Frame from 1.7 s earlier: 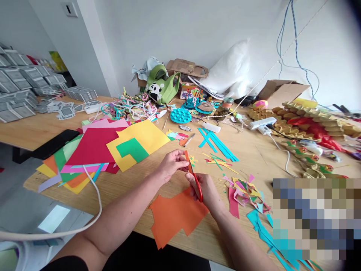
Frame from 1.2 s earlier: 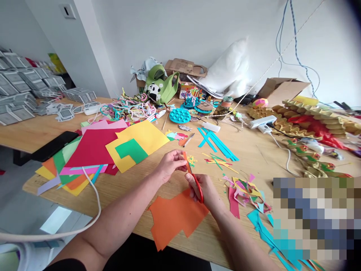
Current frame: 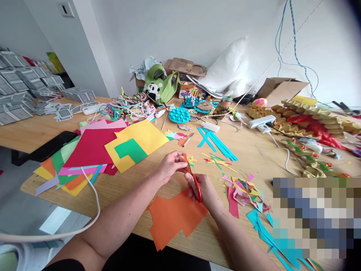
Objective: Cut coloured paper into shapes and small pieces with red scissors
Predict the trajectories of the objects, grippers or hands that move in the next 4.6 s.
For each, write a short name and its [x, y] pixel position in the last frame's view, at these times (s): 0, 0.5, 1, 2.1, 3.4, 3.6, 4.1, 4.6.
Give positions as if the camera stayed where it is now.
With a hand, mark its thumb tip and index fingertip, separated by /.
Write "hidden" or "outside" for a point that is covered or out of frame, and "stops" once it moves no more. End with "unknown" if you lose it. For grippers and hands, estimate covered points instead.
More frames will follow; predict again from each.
red-handled scissors: [195, 178] [196, 179] [230, 170] [213, 173] [210, 175] [199, 180] [196, 182] [196, 182]
narrow orange paper strip: [186, 160] [186, 161] [182, 159] [190, 159] [186, 168] [187, 168] [189, 166] [190, 166]
left hand: [190, 165]/[188, 156] [189, 164]/[187, 154] [181, 156]/[179, 149] [184, 150]/[182, 152] [190, 161]/[189, 162] [191, 160]/[188, 160] [192, 161]/[187, 164] [192, 162]/[188, 165]
right hand: [182, 174]/[189, 190] [184, 173]/[190, 187] [216, 158]/[215, 174] [198, 170]/[200, 169] [202, 164]/[196, 172] [189, 169]/[189, 182] [186, 170]/[185, 186] [186, 170]/[186, 186]

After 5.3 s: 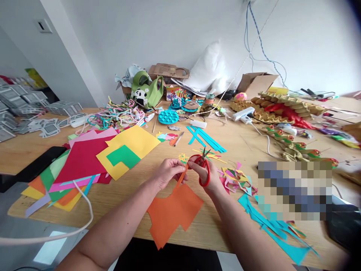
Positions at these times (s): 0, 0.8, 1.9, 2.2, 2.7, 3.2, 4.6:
narrow orange paper strip: [182, 176] [182, 160] [178, 156] [177, 155] [175, 154] [178, 155] [179, 155]
left hand: [187, 168]/[184, 169] [174, 151]/[175, 156] [181, 159]/[180, 161] [180, 157]/[178, 159] [182, 159]/[180, 161] [183, 163]/[183, 161] [179, 155]/[178, 157]
right hand: [188, 161]/[191, 164] [192, 161]/[195, 161] [191, 161]/[193, 163] [186, 164]/[189, 165] [183, 165]/[186, 168] [186, 165]/[187, 166] [183, 166]/[187, 167]

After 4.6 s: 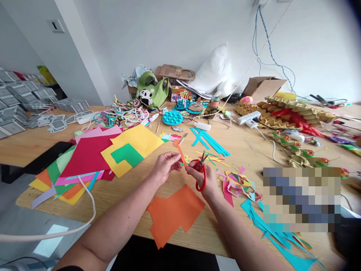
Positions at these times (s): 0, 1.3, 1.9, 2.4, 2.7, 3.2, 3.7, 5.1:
red-handled scissors: [201, 170] [190, 178] stops
narrow orange paper strip: [182, 156] [177, 153] [176, 153] [176, 153] [175, 153] [176, 152] [175, 151] [179, 154]
right hand: [185, 167]/[189, 168] [178, 171]/[184, 187] stops

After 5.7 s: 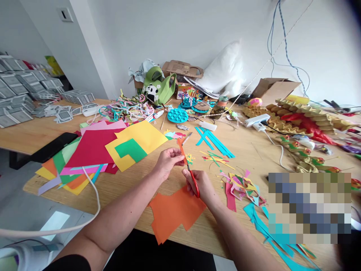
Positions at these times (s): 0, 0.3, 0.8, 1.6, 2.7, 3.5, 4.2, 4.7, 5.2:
red-handled scissors: [192, 176] [193, 176] [192, 176] [192, 175] [193, 175] [202, 171] [210, 169] [214, 168] [198, 175]
narrow orange paper strip: [183, 153] [183, 153] [183, 153] [183, 153] [184, 154] [186, 154] [193, 168] [194, 165] [181, 168]
left hand: [187, 157]/[183, 153] [188, 158]/[184, 155] [188, 159]/[184, 155] [188, 160]/[185, 156] [189, 161]/[186, 156] [191, 162]/[186, 155] [194, 162]/[192, 161] [197, 166]/[193, 167] [191, 160]/[188, 160]
right hand: [181, 170]/[189, 185] [182, 170]/[188, 185] [181, 170]/[188, 186] [181, 170]/[189, 185] [182, 169]/[189, 185] [188, 167]/[192, 169] [197, 169]/[200, 169] [201, 160]/[201, 168] [187, 166]/[189, 183]

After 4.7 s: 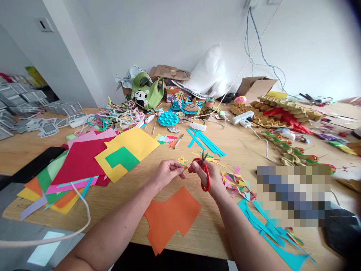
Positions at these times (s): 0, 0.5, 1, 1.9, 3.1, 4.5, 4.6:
red-handled scissors: [204, 170] [190, 179] [189, 180] [187, 180] [188, 180] [197, 176] [200, 176]
narrow orange paper strip: [185, 169] [173, 173] [175, 176] [173, 175] [174, 174] [189, 160] [191, 161]
left hand: [188, 169]/[185, 171] [182, 164]/[179, 164] [182, 165]/[180, 166] [182, 164]/[180, 166] [181, 165]/[180, 167] [184, 166]/[182, 167] [186, 167]/[183, 167]
right hand: [191, 163]/[192, 170] [178, 171]/[182, 187] [176, 174]/[184, 187] [176, 172]/[182, 187] [175, 172]/[183, 187] [192, 163]/[189, 181] [197, 163]/[190, 182]

